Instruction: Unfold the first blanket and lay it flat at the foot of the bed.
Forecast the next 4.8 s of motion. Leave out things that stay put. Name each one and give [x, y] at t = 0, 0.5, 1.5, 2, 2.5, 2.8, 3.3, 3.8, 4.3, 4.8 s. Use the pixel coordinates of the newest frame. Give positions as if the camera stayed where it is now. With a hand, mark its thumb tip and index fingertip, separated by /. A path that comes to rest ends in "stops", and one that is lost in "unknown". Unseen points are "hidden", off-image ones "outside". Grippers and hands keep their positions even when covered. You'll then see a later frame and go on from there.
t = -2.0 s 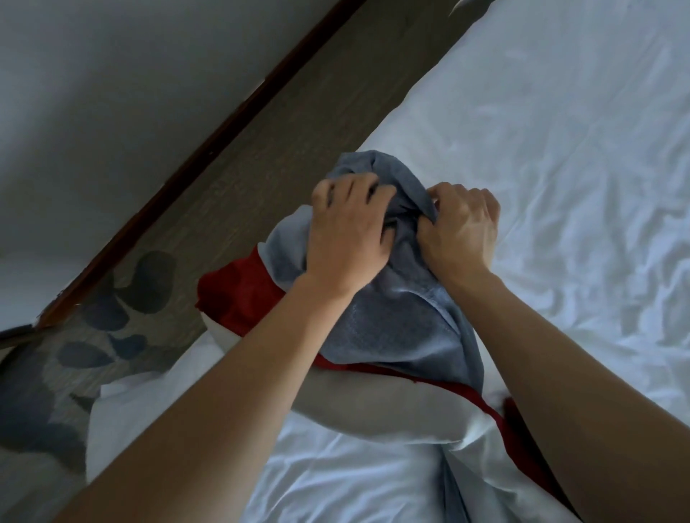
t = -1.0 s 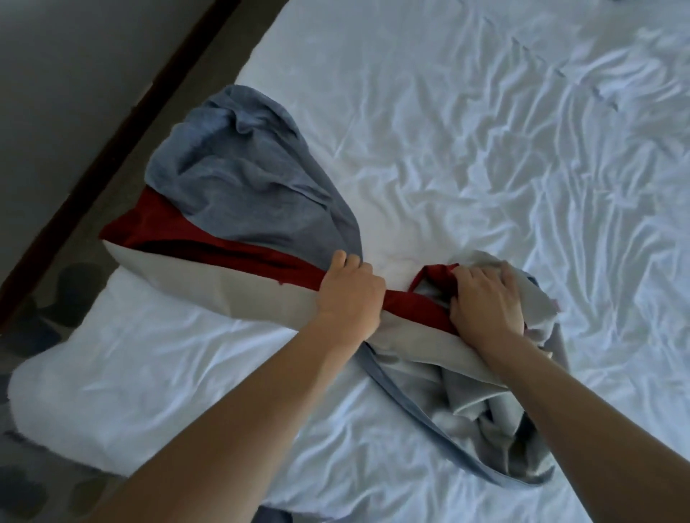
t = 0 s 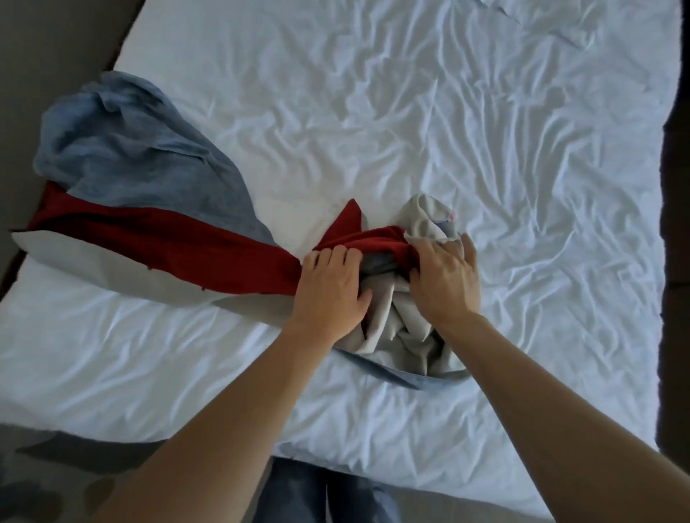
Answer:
blue-gray blanket with red stripe: [270, 267] [286, 273] [371, 300] [445, 317] [476, 321] [458, 309] [487, 287] [528, 299] [582, 302] [601, 302]
left hand: [367, 286]/[354, 266] [394, 278]/[393, 274] [487, 285]/[488, 287] [562, 319]/[560, 317] [626, 347]/[611, 347] [566, 317]/[594, 293] [599, 291]/[605, 289] [645, 290]/[643, 285] [675, 289]/[671, 285] outside
right hand: [420, 269]/[412, 245] [410, 291]/[417, 273] [536, 325]/[538, 317] [615, 353]/[622, 350] [607, 366]/[637, 334] [665, 360]/[661, 361] [590, 318]/[608, 298] [676, 316]/[688, 335] outside [683, 332]/outside

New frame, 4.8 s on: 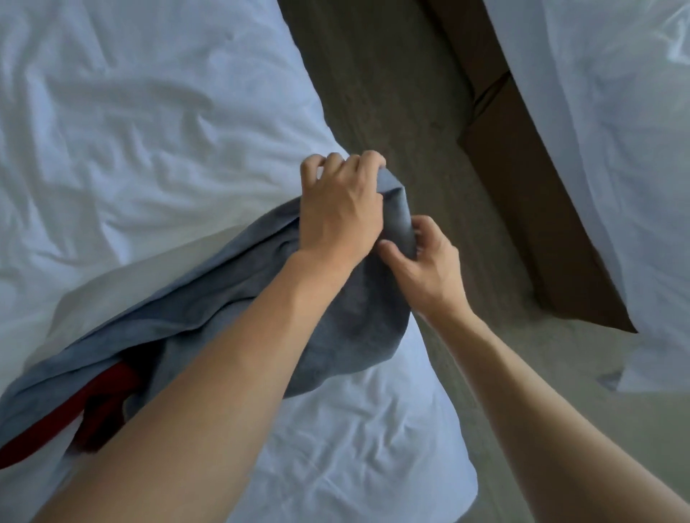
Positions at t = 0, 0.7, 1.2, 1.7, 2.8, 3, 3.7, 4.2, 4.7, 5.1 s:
blue-gray blanket with red stripe: [183, 318] [189, 316] [216, 320] [222, 349] [275, 334] [268, 328] [264, 330] [164, 390] [26, 427] outside
left hand: [369, 183]/[378, 160] [359, 232]/[364, 238] [390, 248]/[400, 257] [442, 312]/[443, 330] [454, 346]/[458, 352] [450, 326]/[452, 331] [467, 333]/[472, 322] [328, 394]/[319, 398] [77, 492]/[79, 455] outside
right hand: [380, 242]/[397, 230] [388, 320]/[392, 291] [413, 352]/[437, 320] [428, 370]/[451, 346] [476, 388]/[478, 380] [442, 396]/[452, 389] [496, 390]/[492, 389] [355, 420]/[348, 410] [279, 412]/[268, 396] [178, 488]/[162, 449]

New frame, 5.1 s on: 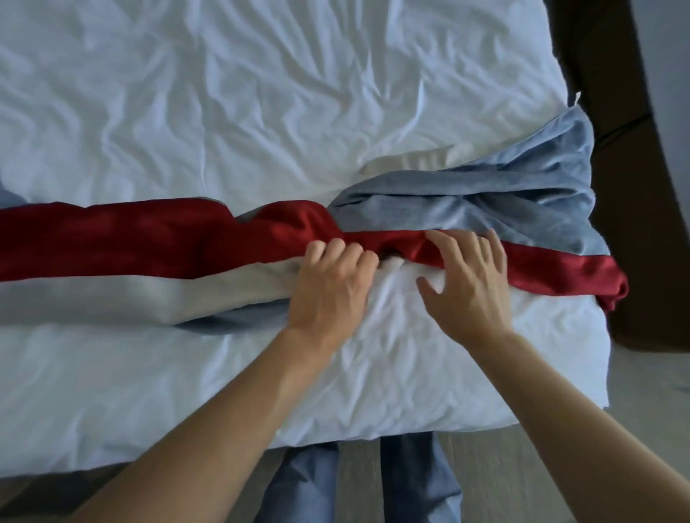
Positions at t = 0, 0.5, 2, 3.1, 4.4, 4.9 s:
blue-gray blanket with red stripe: [296, 226] [286, 258] [326, 184] [218, 164] [202, 245] [216, 248]
left hand: [357, 272]/[360, 276] [341, 328]/[341, 347] [293, 143]/[304, 148] [209, 209]/[198, 192] [196, 320]/[199, 316] [217, 340]/[220, 343]
right hand: [425, 278]/[436, 237] [451, 243]/[453, 244] [411, 115]/[408, 109] [245, 221]/[258, 197] [277, 302]/[275, 306] [273, 333]/[269, 342]

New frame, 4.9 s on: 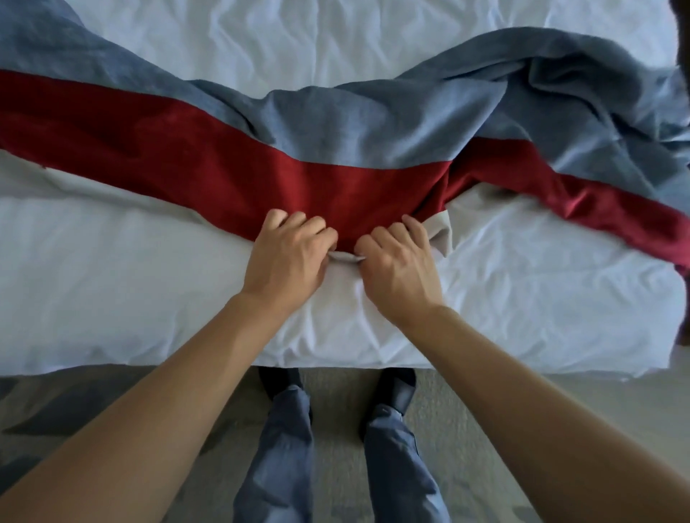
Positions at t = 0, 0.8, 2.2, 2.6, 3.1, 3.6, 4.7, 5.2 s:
blue-gray blanket with red stripe: [334, 151] [390, 147] [430, 151] [451, 155] [466, 170] [470, 185] [438, 188] [373, 188]
left hand: [317, 251]/[322, 253] [475, 199]/[466, 192] [490, 184]/[484, 175] [522, 241]/[517, 241] [566, 268]/[543, 276] [533, 303]/[538, 293] [464, 289]/[470, 291] [401, 290]/[406, 295]
right hand: [376, 250]/[369, 259] [569, 198]/[573, 173] [578, 210]/[571, 207] [552, 244]/[558, 237] [591, 274]/[589, 263] [588, 306]/[589, 305] [546, 308]/[536, 298] [445, 297]/[444, 299]

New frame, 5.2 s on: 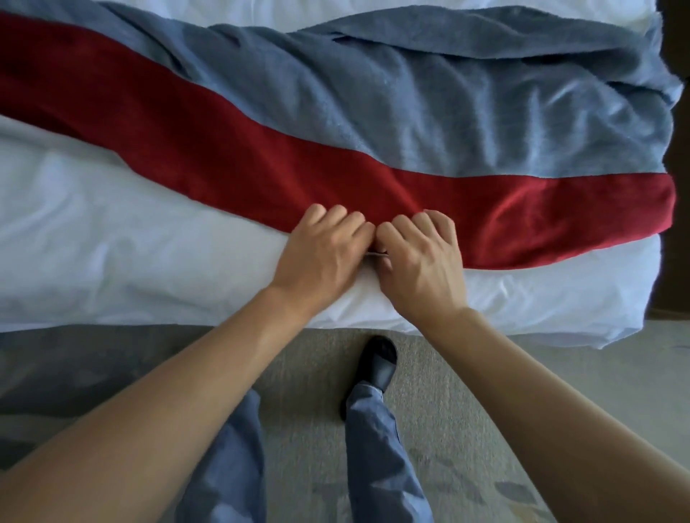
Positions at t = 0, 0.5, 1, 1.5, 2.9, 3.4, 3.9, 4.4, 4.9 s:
blue-gray blanket with red stripe: [313, 124] [161, 80] [142, 79] [137, 84] outside outside outside outside [69, 95]
left hand: [350, 241]/[355, 246] [119, 158]/[143, 161] [49, 150]/[65, 150] [8, 165]/[15, 165] outside outside outside outside outside
right hand: [397, 248]/[394, 249] [224, 199]/[217, 188] [209, 194]/[201, 182] [128, 183]/[121, 162] outside outside outside outside outside

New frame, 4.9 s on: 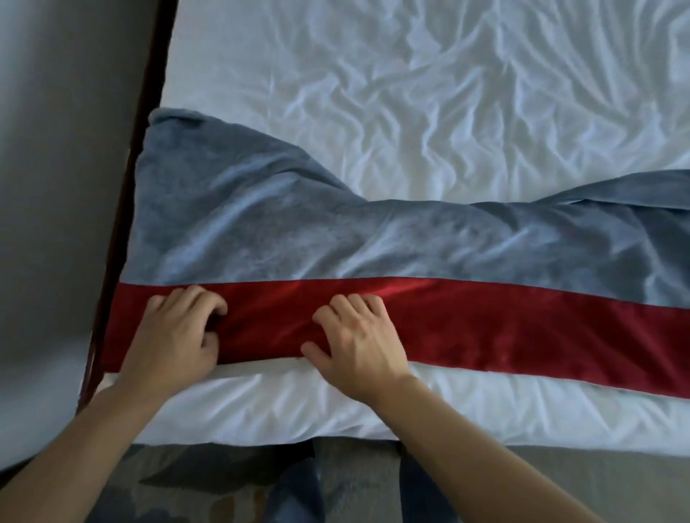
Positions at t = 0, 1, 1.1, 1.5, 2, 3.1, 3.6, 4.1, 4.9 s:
blue-gray blanket with red stripe: [410, 264] [495, 266] [498, 264] [502, 252] [518, 246] [526, 239] [516, 234] [479, 227] [406, 212]
left hand: [204, 335]/[219, 315] [507, 201]/[499, 207] [520, 197]/[512, 208] [523, 170]/[517, 169] [512, 146]/[496, 164] [505, 146]/[485, 165] [490, 140]/[487, 139] [446, 137]/[445, 137] [339, 116]/[343, 113]
right hand: [309, 341]/[324, 327] [533, 202]/[522, 206] [533, 198]/[524, 205] [549, 164]/[547, 169] [559, 151]/[554, 160] [526, 142]/[513, 148] [528, 131]/[518, 138] [469, 132]/[458, 138] [412, 108]/[407, 114]

